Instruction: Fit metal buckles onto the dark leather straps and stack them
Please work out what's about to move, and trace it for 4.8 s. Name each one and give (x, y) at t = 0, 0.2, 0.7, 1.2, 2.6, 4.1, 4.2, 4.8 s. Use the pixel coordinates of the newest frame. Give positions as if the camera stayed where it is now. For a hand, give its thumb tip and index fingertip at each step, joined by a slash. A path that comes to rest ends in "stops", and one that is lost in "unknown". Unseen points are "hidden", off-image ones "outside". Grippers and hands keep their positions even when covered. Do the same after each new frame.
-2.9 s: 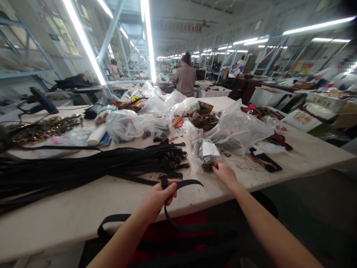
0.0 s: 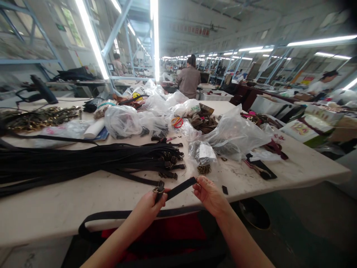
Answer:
dark strap with slider buckle: (114, 215) (110, 215) (101, 220) (99, 224) (104, 219) (111, 212) (111, 213) (113, 210)
small brass buckle ring: (196, 181) (191, 185) (184, 194) (177, 204) (175, 197) hidden hidden hidden
left hand: (167, 195)/(170, 192) (170, 195)/(173, 197) (166, 195)/(163, 206) (173, 193)/(171, 213) (174, 202)/(173, 193) (180, 209)/(180, 205) (182, 209)/(181, 204) (181, 202)/(181, 199)
right hand: (199, 178)/(199, 180) (192, 183)/(192, 183) (184, 192)/(184, 189) (189, 200)/(181, 183) (179, 194)/(174, 194) (185, 200)/(181, 195) (186, 199)/(182, 194) (186, 200)/(182, 192)

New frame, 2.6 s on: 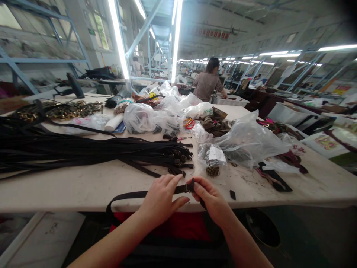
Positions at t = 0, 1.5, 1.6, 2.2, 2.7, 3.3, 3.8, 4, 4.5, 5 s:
dark strap with slider buckle: (126, 196) (130, 192) (130, 192) (131, 191) (131, 192) (168, 188) (134, 193) (136, 192) (135, 194) (135, 188)
left hand: (184, 194)/(184, 186) (189, 201)/(189, 198) (191, 201)/(190, 198) (191, 195)/(190, 193) (189, 198)/(188, 199) (151, 173)/(151, 172) (188, 187)/(186, 195) (189, 189)/(185, 196) (187, 189)/(185, 195) (185, 190)/(182, 193)
right hand: (191, 186)/(186, 185) (194, 194)/(190, 189) (196, 193)/(192, 188) (195, 194)/(191, 187) (191, 198)/(186, 191) (198, 195)/(195, 186) (203, 198)/(195, 194) (205, 203)/(201, 203) (197, 196)/(203, 201) (194, 203)/(199, 203)

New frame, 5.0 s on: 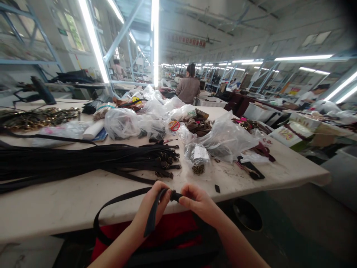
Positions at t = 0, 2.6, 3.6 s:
dark strap with slider buckle: (120, 198) (156, 264) hidden
right hand: (179, 202)/(184, 202) (229, 258)/(225, 244) (180, 211)/(171, 206)

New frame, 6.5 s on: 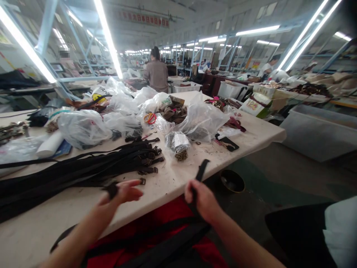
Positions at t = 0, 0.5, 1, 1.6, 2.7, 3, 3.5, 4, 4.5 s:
dark strap with slider buckle: (195, 195) (149, 219) (93, 220) (88, 233) (95, 217) (94, 218) (91, 214) (105, 209) (103, 208)
small brass buckle ring: hidden (178, 158) (176, 161) (160, 185) hidden hidden hidden hidden hidden
right hand: (193, 181)/(192, 192) (179, 163)/(178, 163) (176, 162)/(178, 165) (161, 191)/(161, 185) (157, 182)/(159, 190) (161, 175)/(157, 179) (158, 191)/(154, 196) (171, 190)/(167, 186) (165, 195)/(162, 189)

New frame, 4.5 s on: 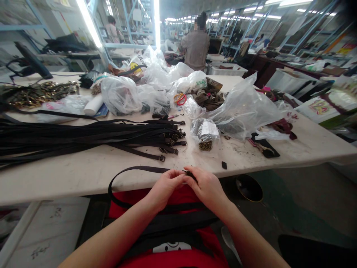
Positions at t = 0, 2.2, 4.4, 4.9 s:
dark strap with slider buckle: hidden hidden (160, 192) (178, 173)
left hand: (189, 175)/(186, 175) (157, 136)/(158, 132) unknown
right hand: (186, 176)/(184, 170) (177, 202)/(171, 190) (320, 189)/(310, 185) (175, 181)/(173, 196)

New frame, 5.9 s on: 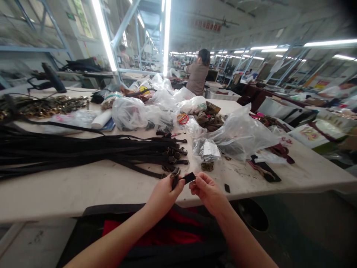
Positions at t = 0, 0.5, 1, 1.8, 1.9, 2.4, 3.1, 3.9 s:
dark strap with slider buckle: (117, 208) (109, 220) (110, 223) (118, 200) (119, 202) (126, 192) (130, 185) (115, 221)
small brass buckle ring: (192, 183) (181, 193) (187, 205) hidden hidden hidden hidden hidden
left hand: (182, 180)/(182, 186) (179, 190)/(180, 192) (181, 188)/(184, 185) (179, 195)/(183, 192) (184, 200)/(185, 195) (194, 200)/(190, 198) (191, 195)/(184, 198) (184, 194)/(186, 189)
right hand: (197, 177)/(197, 183) (182, 199)/(184, 189) (198, 189)/(193, 190) (194, 189)/(186, 189) (193, 193)/(186, 190) (197, 199)/(191, 200) (195, 194)/(187, 192) (188, 212)/(183, 192)

